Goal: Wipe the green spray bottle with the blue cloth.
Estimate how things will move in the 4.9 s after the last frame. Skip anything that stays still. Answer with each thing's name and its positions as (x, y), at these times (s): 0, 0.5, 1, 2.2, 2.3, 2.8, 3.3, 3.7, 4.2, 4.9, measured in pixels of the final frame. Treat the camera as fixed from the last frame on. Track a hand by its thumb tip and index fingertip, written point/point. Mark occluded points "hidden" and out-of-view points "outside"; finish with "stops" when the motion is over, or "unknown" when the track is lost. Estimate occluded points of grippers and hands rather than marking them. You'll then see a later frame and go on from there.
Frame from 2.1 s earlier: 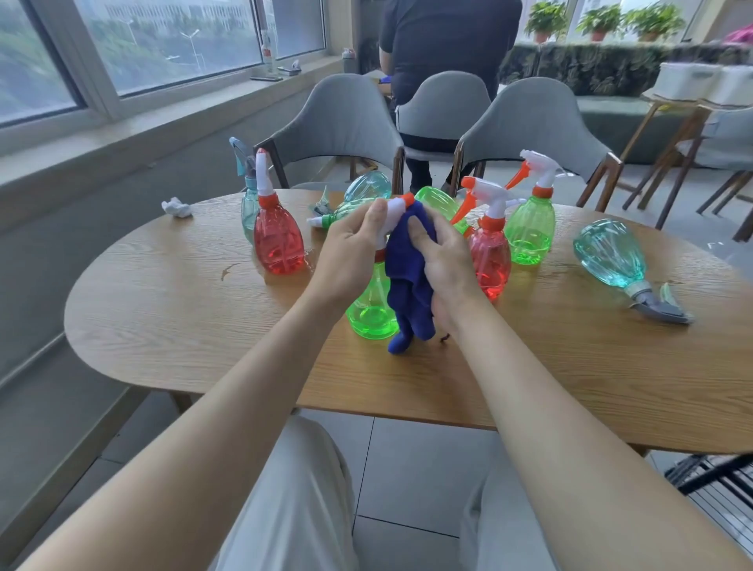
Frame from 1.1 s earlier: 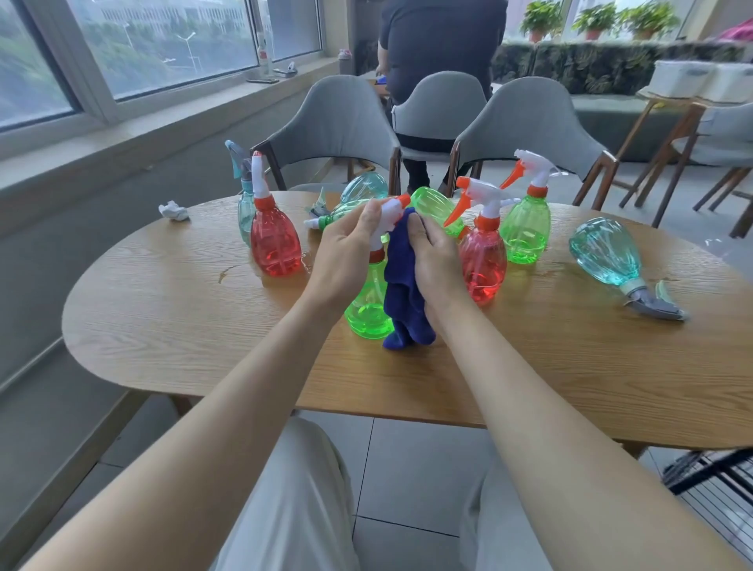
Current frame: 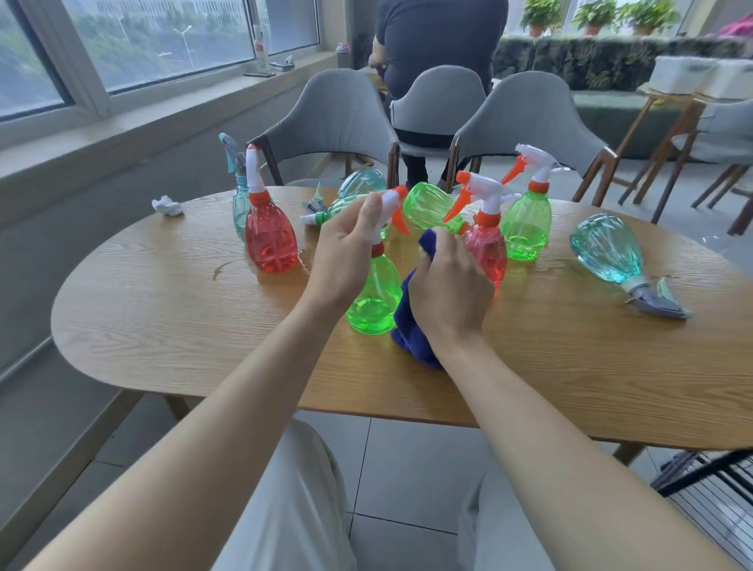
green spray bottle with orange trigger: (375, 286) (372, 284) (376, 278) (369, 202) (368, 189) (366, 255) (365, 269) (371, 269) (349, 249) (379, 259)
blue cloth: (408, 316) (402, 292) (404, 304) (400, 250) (405, 249) (392, 261) (394, 296) (409, 296) (377, 273) (414, 327)
left hand: (373, 198)/(392, 197) (379, 223)/(385, 245) (346, 214)/(353, 227) (370, 194)/(402, 223) (368, 187)/(398, 212) (345, 194)/(377, 222) (327, 196)/(355, 212) (334, 196)/(363, 211) (309, 202)/(335, 224) (327, 188)/(355, 205)
right hand: (432, 249)/(435, 237) (397, 240)/(421, 226) (407, 250)/(402, 238) (403, 252)/(417, 224) (409, 249)/(418, 219) (382, 243)/(381, 220) (379, 228)/(375, 248) (378, 232)/(376, 258) (367, 255)/(366, 223) (415, 247)/(386, 262)

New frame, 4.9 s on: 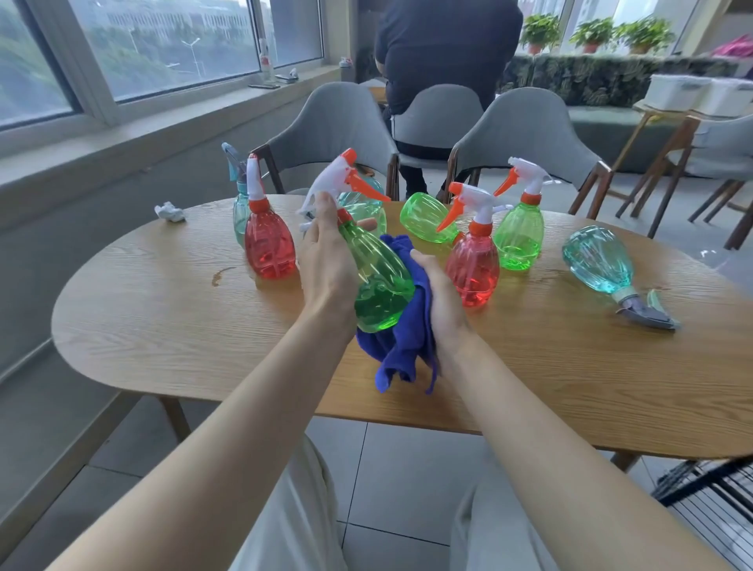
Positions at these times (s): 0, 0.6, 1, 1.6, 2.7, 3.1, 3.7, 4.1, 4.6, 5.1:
green spray bottle with orange trigger: (372, 265) (371, 255) (339, 237) (373, 288) (342, 239) (370, 266) (377, 250) (379, 269) (375, 289) (387, 288)
blue cloth: (406, 332) (409, 299) (371, 252) (416, 318) (370, 244) (397, 300) (396, 342) (406, 329) (399, 309) (411, 301)
left hand: (322, 195)/(350, 212) (310, 195)/(333, 214) (311, 195)/(339, 210) (369, 205)/(386, 243) (334, 209)/(341, 225) (337, 207)/(350, 220) (336, 188)/(366, 203) (359, 206)/(376, 221) (371, 247)/(389, 252) (397, 271)/(387, 239)
right hand: (407, 254)/(379, 268) (410, 236)/(395, 233) (366, 265)/(368, 219) (396, 253)/(385, 235) (363, 267)/(368, 228) (409, 249)/(400, 247) (405, 318)/(393, 324) (426, 276)/(411, 284) (399, 245)/(381, 240) (416, 244)/(416, 260)

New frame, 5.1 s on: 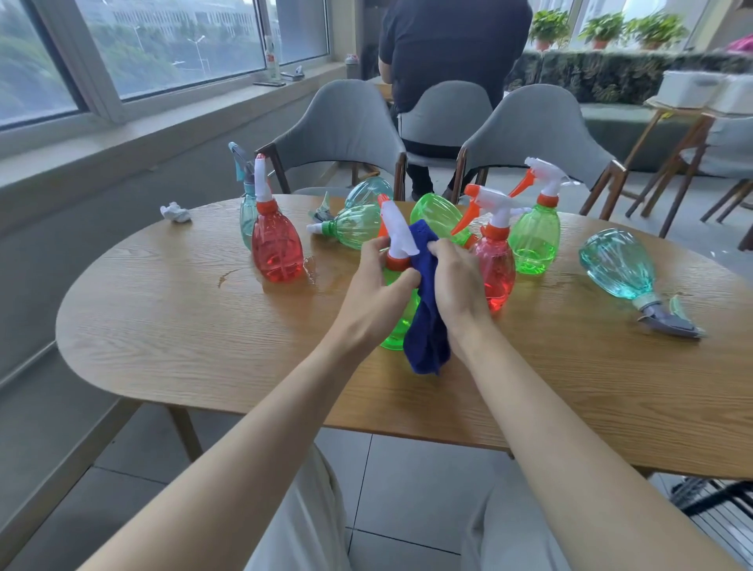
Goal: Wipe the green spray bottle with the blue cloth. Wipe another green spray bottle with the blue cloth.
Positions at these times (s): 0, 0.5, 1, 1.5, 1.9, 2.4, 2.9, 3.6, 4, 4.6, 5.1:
green spray bottle with orange trigger: (400, 294) (404, 294) (401, 296) (399, 294) (399, 293) (396, 293) (308, 270) (229, 249) (223, 251) stops
blue cloth: (426, 308) (440, 308) (430, 311) (434, 319) (431, 312) (444, 318) (375, 305) (314, 280) (318, 263) (378, 247) (402, 258)
left hand: (411, 277)/(400, 243) (434, 293)/(391, 225) (416, 291)/(393, 271) (418, 295)/(390, 257) (420, 296)/(392, 234) (424, 294)/(376, 268) (325, 258)/(303, 247) (239, 240)/(213, 229) (231, 202)/(204, 213) (389, 189)/(366, 209) (394, 169)/(395, 198)
right hand: (431, 249)/(431, 266) (417, 243)/(402, 238) (416, 244)/(400, 246) (434, 253)/(425, 265) (421, 241)/(401, 246) (446, 255)/(430, 259) (363, 243)/(355, 241) (296, 228)/(284, 225) (319, 212)/(308, 212) (396, 195)/(383, 192) (406, 184)/(413, 193)

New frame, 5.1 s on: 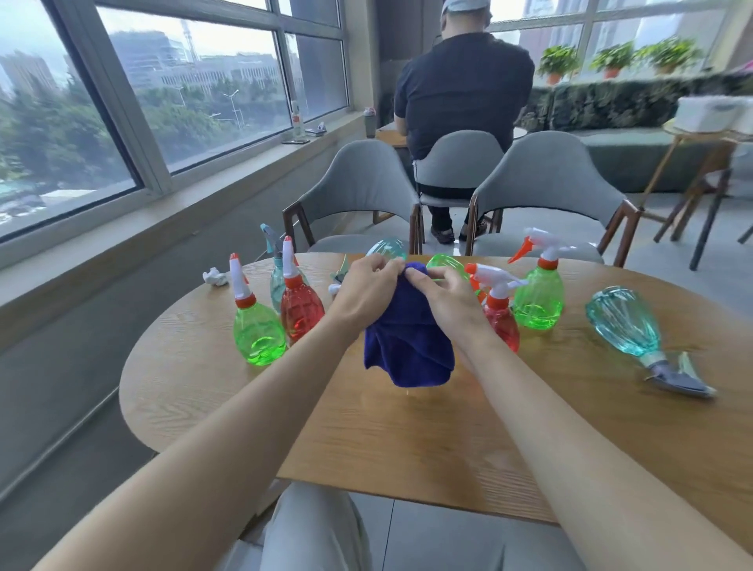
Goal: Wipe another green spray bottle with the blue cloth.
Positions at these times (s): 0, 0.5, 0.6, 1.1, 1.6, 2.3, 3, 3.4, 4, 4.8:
blue cloth: (408, 332) (401, 352) (400, 351) (410, 344) (412, 340) (415, 358) (421, 362) (428, 401) (452, 354) (418, 367)
pale green spray bottle with green trigger: (344, 277) (344, 277) (344, 277) (344, 277) (373, 283) (378, 289) (384, 297) (396, 333) (411, 374) (409, 353)
left hand: (398, 256)/(401, 278) (382, 257)/(385, 264) (383, 259)/(384, 267) (367, 306)/(354, 272) (368, 318)/(378, 280) (392, 272)/(366, 303) (416, 293)/(390, 313) (423, 348)/(381, 333) (411, 300)/(410, 286) (406, 296)/(419, 298)
right hand: (408, 269)/(416, 272) (407, 301)/(406, 304) (397, 314)/(399, 313) (408, 304)/(407, 306) (417, 289)/(422, 281) (410, 312)/(413, 318) (423, 309)/(424, 315) (433, 341)/(438, 346) (455, 314)/(456, 339) (421, 340)/(427, 334)

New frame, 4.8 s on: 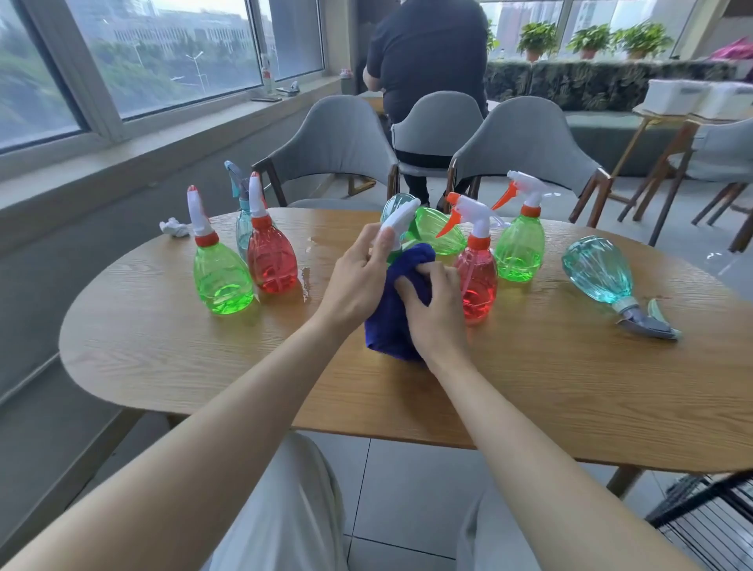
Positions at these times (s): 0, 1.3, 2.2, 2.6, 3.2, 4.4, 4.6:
blue cloth: (397, 306) (409, 278) (416, 299) (416, 301) (412, 303) (417, 275) (398, 244)
pale green spray bottle with green trigger: (391, 261) (378, 290) (378, 293) (379, 291) (376, 290) (380, 294) (380, 296)
left hand: (386, 226)/(398, 233) (376, 223)/(399, 241) (369, 223)/(381, 254) (367, 226)/(375, 257) (367, 221)/(376, 252) (367, 226)/(387, 250) (366, 228)/(387, 248)
right hand: (400, 278)/(406, 272) (410, 229)/(404, 221) (416, 239)/(402, 239) (418, 250)/(406, 246) (417, 246)/(413, 244) (449, 236)/(457, 225) (407, 214)/(412, 193)

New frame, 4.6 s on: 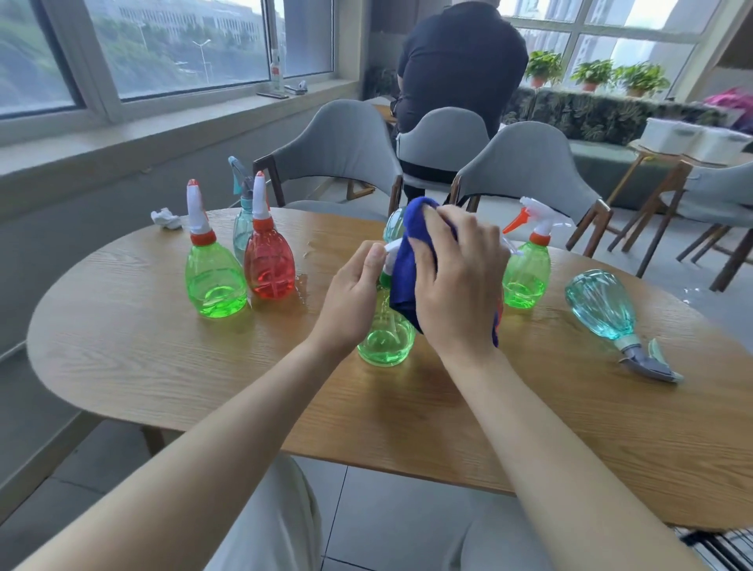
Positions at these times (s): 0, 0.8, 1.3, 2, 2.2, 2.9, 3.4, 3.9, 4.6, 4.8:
blue cloth: (409, 265) (413, 307) (401, 307) (416, 306) (416, 305) (406, 321) (424, 309) (401, 324) (409, 356) (404, 346)
left hand: (378, 245)/(397, 267) (385, 260)/(402, 259) (356, 292)/(375, 285) (399, 302)/(397, 282) (398, 301)/(399, 282) (400, 300)/(399, 288) (399, 295)/(396, 268) (396, 304)/(408, 280) (399, 299)/(394, 273) (399, 297)/(398, 270)
right hand: (423, 235)/(429, 213) (392, 235)/(396, 250) (370, 261)/(362, 256) (408, 245)/(399, 234) (425, 235)/(415, 223) (381, 257)/(394, 253) (450, 254)/(465, 253) (385, 294)/(397, 288) (427, 280)/(410, 288) (420, 282)/(400, 284)

